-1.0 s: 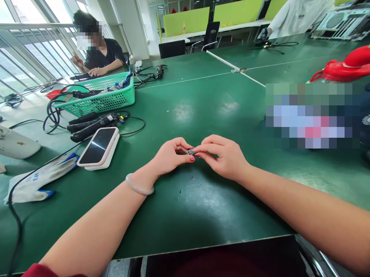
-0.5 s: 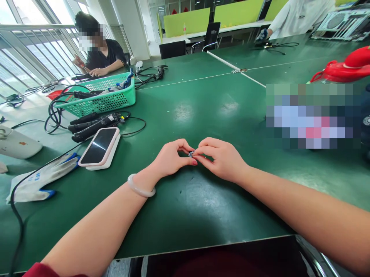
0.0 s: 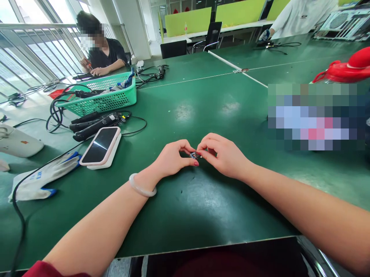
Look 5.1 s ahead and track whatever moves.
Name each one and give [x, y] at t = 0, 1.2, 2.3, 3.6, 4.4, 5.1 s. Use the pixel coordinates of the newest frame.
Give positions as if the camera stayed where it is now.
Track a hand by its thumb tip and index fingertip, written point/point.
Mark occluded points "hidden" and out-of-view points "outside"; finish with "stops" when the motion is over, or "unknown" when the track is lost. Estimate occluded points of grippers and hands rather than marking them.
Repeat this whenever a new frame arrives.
left hand: [199, 164]/[192, 155] [200, 166]/[194, 156] [197, 162]/[192, 153] [196, 156]/[199, 148] [140, 139]/[143, 137] [150, 134]/[153, 132]
right hand: [199, 151]/[199, 154] [200, 153]/[197, 158] [209, 151]/[209, 156] [194, 157]/[198, 155] [204, 144]/[205, 148] [202, 147]/[202, 150]

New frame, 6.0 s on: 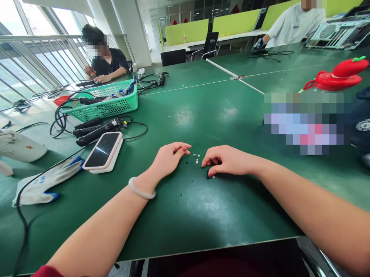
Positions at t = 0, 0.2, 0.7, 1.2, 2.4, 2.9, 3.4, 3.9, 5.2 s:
small grey switch housing: hidden hidden [194, 153] [194, 154] [190, 153] [192, 156] [191, 154] [191, 156] [186, 149]
left hand: [186, 148]/[190, 147] [188, 150]/[193, 147] [196, 160]/[198, 149] [197, 160]/[200, 149] [192, 158]/[190, 151] [198, 162]/[195, 154] [195, 159]/[192, 151] [196, 163]/[191, 154] [190, 154]/[184, 148]
right hand: [206, 173]/[203, 169] [205, 170]/[206, 172] [199, 152]/[198, 155] [198, 152]/[200, 157] [199, 155]/[198, 159] [196, 157]/[196, 159] [206, 169]/[206, 167] [204, 165]/[205, 170] [189, 166]/[189, 167]

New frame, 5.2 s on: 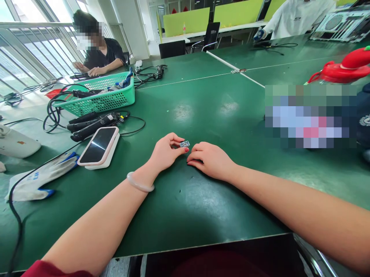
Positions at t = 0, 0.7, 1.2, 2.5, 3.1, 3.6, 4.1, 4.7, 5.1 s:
small grey switch housing: [184, 144] [189, 148] [190, 150] [188, 148] [190, 151] [190, 154] [189, 148] hidden hidden
left hand: [189, 149]/[182, 143] [195, 155]/[186, 150] [197, 156]/[188, 151] [193, 154]/[187, 147] [195, 159]/[189, 150] [196, 162]/[190, 153] [192, 153]/[192, 144] [133, 139]/[136, 135] [137, 140]/[140, 136]
right hand: [188, 162]/[188, 162] [198, 148]/[192, 147] [197, 149]/[192, 150] [210, 150]/[206, 149] [207, 146]/[207, 151] [196, 152]/[194, 154] [193, 153]/[196, 153] [198, 150]/[200, 155] [198, 151]/[199, 156]

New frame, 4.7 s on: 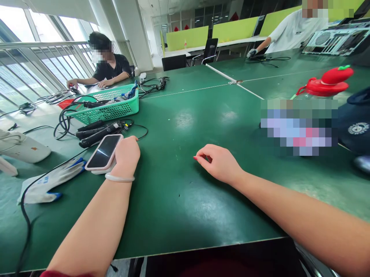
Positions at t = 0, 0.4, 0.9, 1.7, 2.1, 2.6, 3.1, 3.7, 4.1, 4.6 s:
small grey switch housing: hidden hidden hidden [186, 152] [186, 151] [188, 153] [192, 155] [192, 154] [193, 155] [188, 153]
left hand: [137, 146]/[140, 142] [141, 147]/[144, 143] [139, 145]/[140, 142] [185, 151]/[191, 149] [188, 150]/[193, 148] [187, 156]/[191, 150] [189, 161]/[195, 151] [193, 160]/[198, 150] [193, 162]/[195, 150] [188, 158]/[189, 151]
right hand: [197, 157]/[199, 162] [197, 158]/[198, 162] [197, 157]/[199, 162] [193, 165]/[189, 158] [192, 164]/[188, 163] [196, 155]/[196, 157] [196, 155]/[199, 160] [195, 153]/[199, 159] [194, 154]/[198, 159] [203, 163]/[205, 167]

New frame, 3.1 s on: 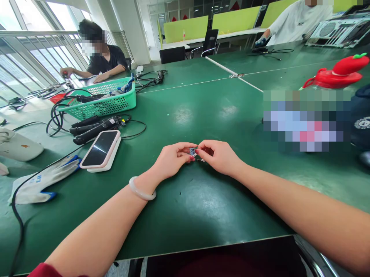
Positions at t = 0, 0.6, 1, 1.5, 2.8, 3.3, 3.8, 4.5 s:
left hand: [190, 157]/[196, 147] [194, 157]/[199, 146] [194, 158]/[196, 146] [188, 155]/[190, 147] [197, 162]/[194, 155] [191, 157]/[186, 151] stops
right hand: [197, 151]/[200, 156] [197, 149]/[200, 156] [195, 150]/[199, 155] [204, 160]/[206, 164] [197, 157]/[196, 160] [200, 159]/[199, 163] [197, 159]/[196, 162] [200, 156]/[198, 159]

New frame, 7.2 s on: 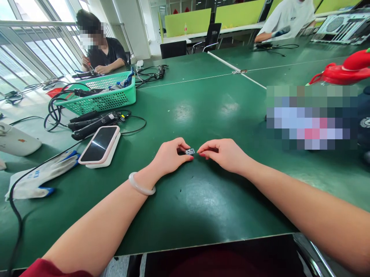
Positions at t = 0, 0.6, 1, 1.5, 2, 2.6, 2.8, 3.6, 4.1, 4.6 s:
small grey switch housing: [190, 152] [193, 153] [193, 154] [184, 142] [188, 146] [192, 148] [192, 148] [190, 146] [190, 147] [192, 151]
left hand: [193, 158]/[189, 152] [200, 162]/[191, 154] [201, 161]/[191, 154] [189, 146]/[182, 141] [192, 152]/[186, 147] [196, 154]/[189, 150] [196, 155]/[189, 150] [195, 153]/[188, 147] [195, 154]/[188, 147] [197, 159]/[189, 151]
right hand: [203, 153]/[198, 155] [200, 151]/[191, 150] [204, 151]/[189, 147] [191, 162]/[189, 159] [198, 151]/[194, 152] [199, 150]/[198, 150] [199, 150]/[198, 150] [199, 160]/[200, 164] [200, 165]/[201, 166] [205, 156]/[204, 160]

